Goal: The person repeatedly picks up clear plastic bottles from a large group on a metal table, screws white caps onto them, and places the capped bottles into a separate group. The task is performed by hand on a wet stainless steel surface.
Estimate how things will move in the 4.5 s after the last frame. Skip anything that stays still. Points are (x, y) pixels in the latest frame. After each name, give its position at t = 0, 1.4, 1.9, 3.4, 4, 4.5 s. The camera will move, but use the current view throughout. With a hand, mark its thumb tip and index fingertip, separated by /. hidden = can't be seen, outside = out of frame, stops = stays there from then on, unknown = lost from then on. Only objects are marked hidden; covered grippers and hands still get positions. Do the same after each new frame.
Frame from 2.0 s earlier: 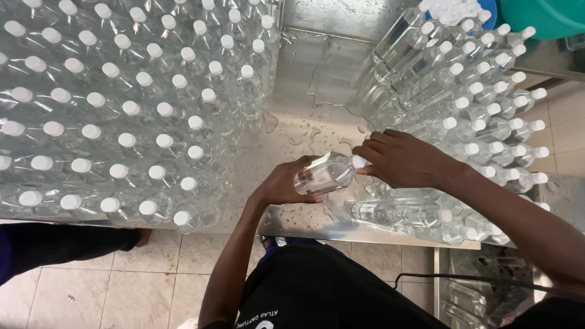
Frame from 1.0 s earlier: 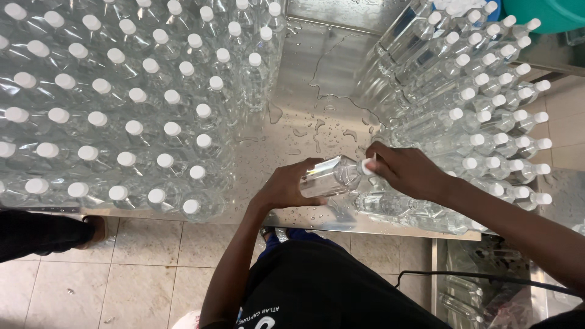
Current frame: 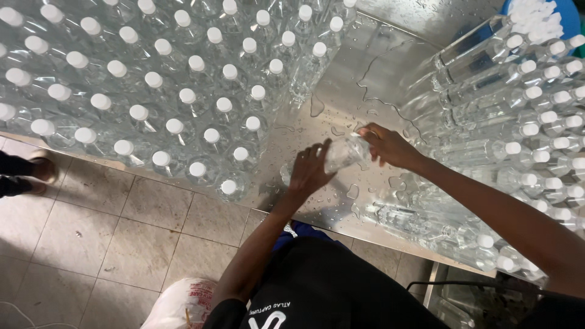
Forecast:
clear bottle with white cap: (329, 158) (301, 97) stops
clear bottle with white cap: hidden (434, 153) (390, 171) (341, 171) (288, 139) (285, 123)
left hand: (334, 171)/(329, 140) (384, 178)/(371, 150) (382, 196)/(383, 151) (336, 184)/(351, 157) (293, 144)/(274, 144) (290, 154)/(278, 148)
right hand: (362, 132)/(361, 136) (460, 149)/(471, 144) (437, 176)/(435, 150) (388, 159)/(402, 178) (283, 118)/(288, 111) (495, 57)/(500, 60)

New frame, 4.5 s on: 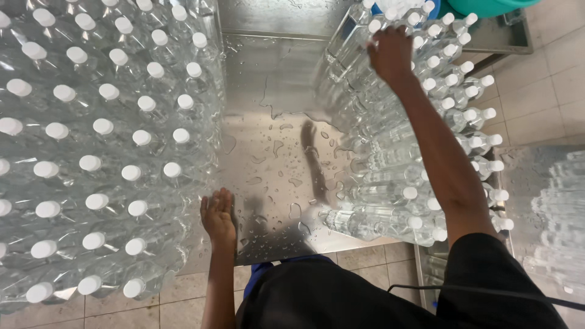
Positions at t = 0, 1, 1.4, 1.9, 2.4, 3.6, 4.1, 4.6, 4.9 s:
clear bottle with white cap: (352, 60) (302, 169) (288, 218) (290, 225) (285, 240) (255, 216) (201, 222) (197, 206) (197, 206)
left hand: (217, 198)/(205, 195) (317, 202)/(282, 143) (289, 250)/(287, 196) (289, 255)/(284, 199) (279, 275)/(287, 217) (264, 224)/(250, 197) (218, 219)/(195, 214) (209, 220)/(204, 219) (246, 212)/(245, 208)
right hand: (366, 42)/(372, 42) (318, 154)/(317, 135) (322, 209)/(338, 192) (336, 216)/(329, 194) (330, 239)/(325, 210) (280, 181)/(295, 187) (173, 212)/(175, 195) (373, 125)/(380, 117) (407, 95)/(418, 92)

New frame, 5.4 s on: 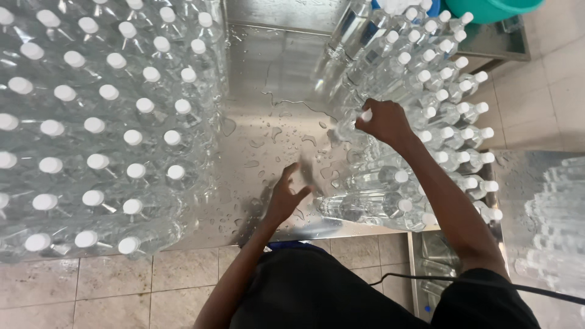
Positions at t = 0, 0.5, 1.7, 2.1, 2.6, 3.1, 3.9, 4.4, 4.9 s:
clear bottle with white cap: (340, 133) (277, 175) (286, 193) (278, 209) (251, 238) (233, 214) (192, 224) (192, 210) (192, 210)
left hand: (315, 187)/(297, 162) (290, 176)/(275, 163) (287, 220)/(287, 183) (280, 229)/(282, 198) (261, 250)/(282, 218) (258, 219)/(251, 192) (216, 218)/(207, 218) (253, 211)/(256, 201) (273, 204)/(276, 195)
right hand: (356, 119)/(366, 111) (338, 124)/(333, 114) (322, 162)/(342, 178) (329, 185)/(328, 186) (312, 228)/(320, 204) (279, 184)/(293, 193) (230, 203)/(228, 185) (401, 199)/(406, 194) (391, 177)/(395, 172)

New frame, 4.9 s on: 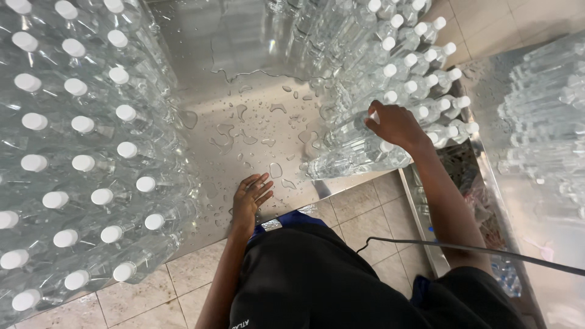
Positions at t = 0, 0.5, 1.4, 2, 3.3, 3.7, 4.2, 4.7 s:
clear bottle with white cap: (347, 131) (328, 134) (299, 173) (272, 217) (193, 251) (185, 242) stops
clear bottle with white cap: hidden hidden outside outside outside outside outside (271, 25)
left hand: (259, 184)/(259, 174) (332, 162)/(303, 102) (308, 200)/(290, 152) (273, 235)/(285, 196) (208, 237)/(165, 269) (209, 241)/(171, 267) (260, 219)/(256, 216) (273, 151)/(253, 143)
right hand: (367, 121)/(369, 115) (344, 129)/(343, 114) (336, 152)/(330, 137) (316, 192)/(313, 171) (178, 269)/(161, 253) (261, 94)/(255, 82) outside outside

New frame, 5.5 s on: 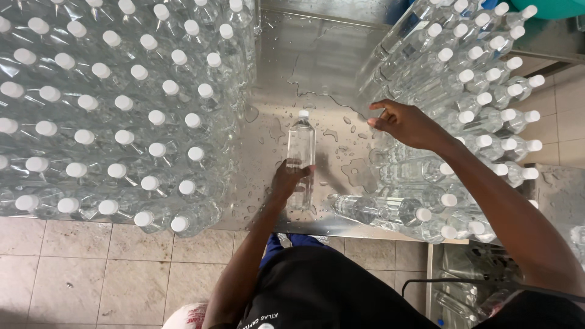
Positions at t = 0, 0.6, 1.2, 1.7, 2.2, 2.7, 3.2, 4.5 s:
clear bottle with white cap: (300, 163) (305, 167) (311, 165) (327, 199) (338, 224) (354, 229) (335, 180) outside
left hand: (313, 169)/(300, 163) (313, 177)/(302, 169) (321, 189)/(304, 156) (321, 219)/(316, 166) (321, 242)/(336, 200) (327, 242)/(349, 218) (340, 206)/(324, 164) (284, 180)/(275, 161)
right hand: (372, 123)/(370, 110) (363, 132)/(359, 126) (361, 132)/(354, 110) (360, 163)/(369, 161) (383, 204)/(379, 184) (391, 207)/(398, 178) (378, 153)/(379, 156) outside

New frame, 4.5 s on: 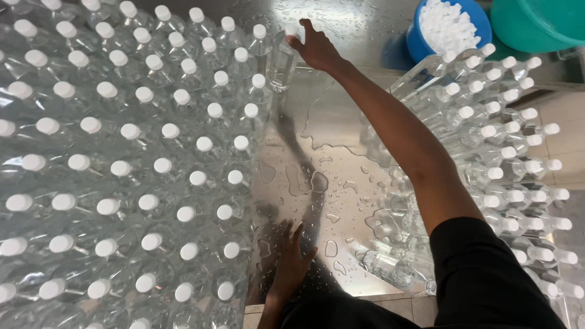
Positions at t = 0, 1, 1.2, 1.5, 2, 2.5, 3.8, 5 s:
clear bottle with white cap: hidden (365, 107) (348, 154) (352, 237) (352, 248) (357, 269) (348, 263) (272, 87)
left hand: (316, 247)/(302, 223) (336, 242)/(322, 215) (353, 223)/(312, 177) (365, 249)/(353, 219) (365, 250)/(358, 232) (371, 279)/(372, 252) (361, 276)/(345, 244) (320, 242)/(308, 219)
right hand: (289, 36)/(301, 24) (381, 95)/(392, 81) (378, 147)/(382, 129) (366, 197)/(370, 193) (383, 194)/(369, 183) (394, 209)/(423, 221) (378, 207)/(401, 218) (271, 63)/(276, 45)

